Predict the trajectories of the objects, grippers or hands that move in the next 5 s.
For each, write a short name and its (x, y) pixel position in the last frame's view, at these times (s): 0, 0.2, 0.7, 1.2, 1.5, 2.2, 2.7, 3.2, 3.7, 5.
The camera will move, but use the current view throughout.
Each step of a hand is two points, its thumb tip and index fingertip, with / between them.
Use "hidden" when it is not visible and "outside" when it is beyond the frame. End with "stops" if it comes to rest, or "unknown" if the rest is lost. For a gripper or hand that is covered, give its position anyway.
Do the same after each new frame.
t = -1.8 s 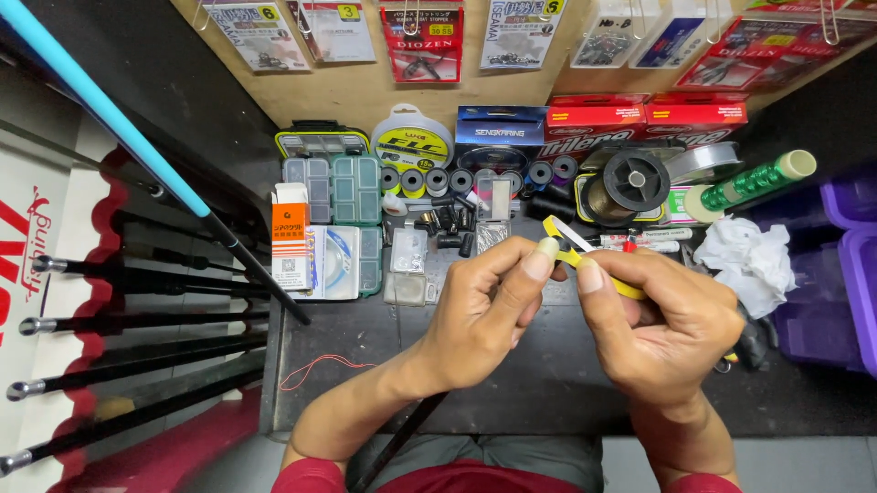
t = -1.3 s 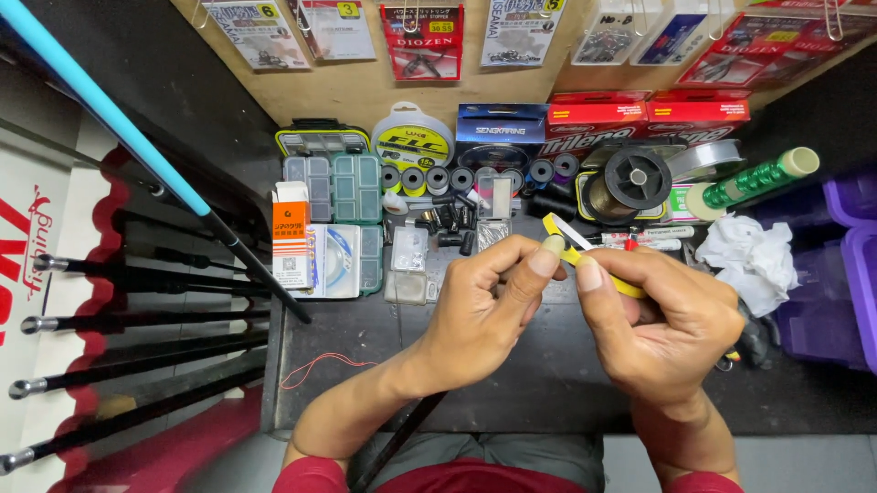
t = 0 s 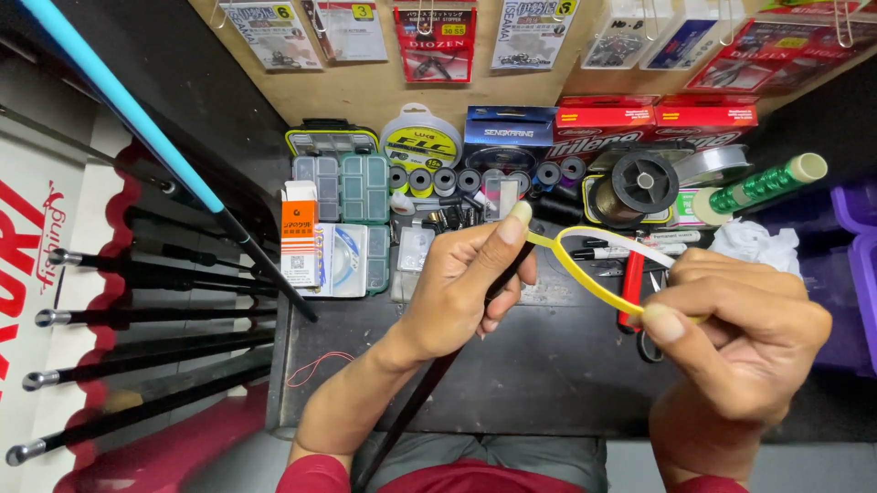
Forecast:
black fishing rod section: (443, 364) (437, 358) (438, 358) (447, 361) (447, 365) (439, 369) (452, 362) (454, 362) (456, 366) (434, 411)
thin yellow tape roll: (623, 271) (624, 260) (625, 250) (633, 249) (634, 252) (644, 256) (642, 262) (636, 266) (624, 262) (598, 321)
left hand: (515, 222)/(527, 285) (500, 218)/(519, 285) (497, 218)/(537, 291) (543, 280)/(520, 275) (536, 265)/(559, 267) (536, 271)/(534, 218) (531, 279)/(558, 243) (546, 288)/(547, 273) (543, 289)/(563, 291) (566, 309)/(561, 303)
right hand: (648, 315)/(643, 320) (636, 269)/(638, 296) (615, 254)/(625, 260) (620, 254)/(629, 261) (620, 258)/(632, 262) (637, 260)/(669, 306) (628, 266)/(657, 309) (623, 269)/(631, 272) (603, 262)/(611, 263) (651, 264)/(666, 262)

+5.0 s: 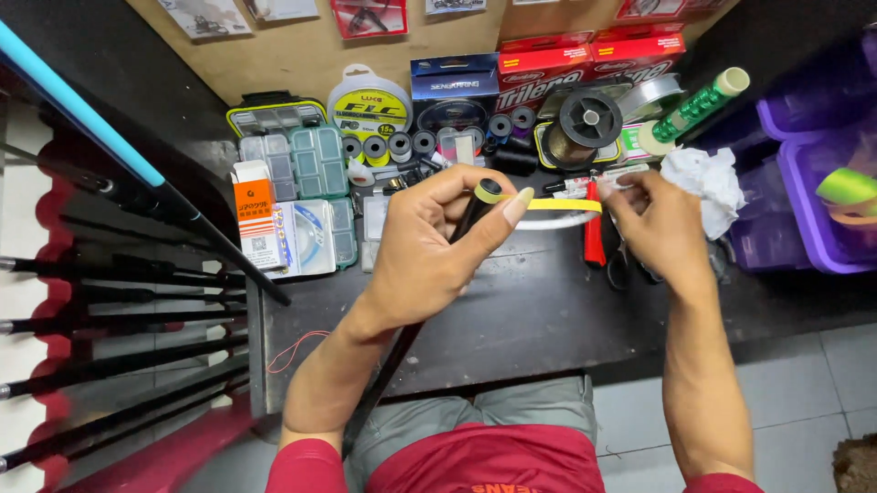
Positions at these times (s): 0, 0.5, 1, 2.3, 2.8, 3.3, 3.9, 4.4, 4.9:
black fishing rod section: (410, 329) (392, 336) (394, 334) (377, 339) (378, 338) (405, 346) (414, 349) (418, 349) (419, 332)
thin yellow tape roll: (555, 214) (532, 220) (536, 218) (523, 220) (523, 219) (571, 238) (576, 237) stops
red-handled tool: (595, 226) (604, 217) (644, 184) (635, 254) stops
small dark cutting blade: hidden hidden hidden hidden (628, 214) (627, 198) (592, 202) (556, 208) (641, 161)
left hand: (523, 207)/(518, 205) (496, 205)/(489, 207) (501, 208)/(495, 209) (488, 206)/(481, 212) (488, 205)/(481, 213) (542, 230)/(537, 229) (553, 241)/(547, 236) (560, 235)/(544, 251) (553, 236)/(551, 235)
right hand: (606, 187)/(620, 185) (599, 218)/(615, 202) (592, 221)/(597, 196) (602, 215)/(612, 200) (618, 230)/(595, 209) (656, 198)/(599, 185) (579, 210)/(628, 200) (565, 205)/(645, 204) (609, 212)/(582, 159)

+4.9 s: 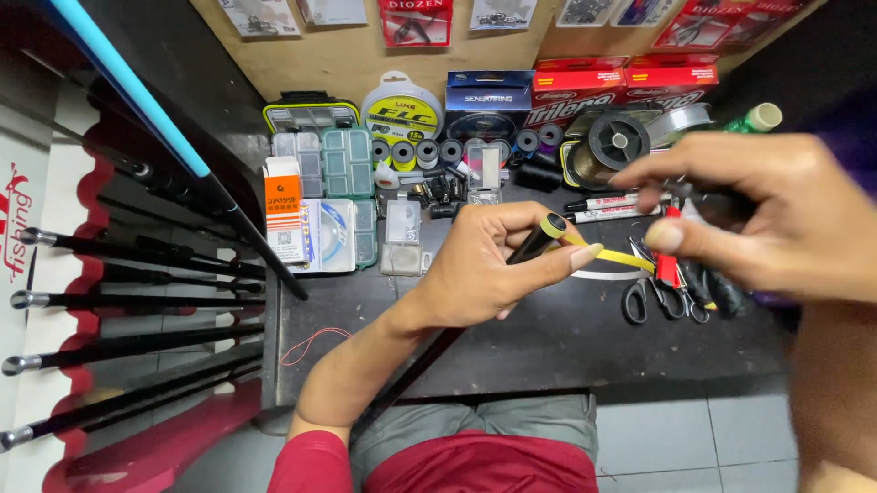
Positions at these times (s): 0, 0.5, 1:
thin yellow tape roll: (612, 264) (589, 227) (574, 260)
small dark cutting blade: (681, 189) (632, 263) (559, 292)
left hand: (589, 255)/(585, 254) (549, 212)/(566, 221) (555, 209)/(586, 224)
right hand: (645, 236)/(620, 182) (586, 259)/(587, 262) (551, 284)/(550, 281)

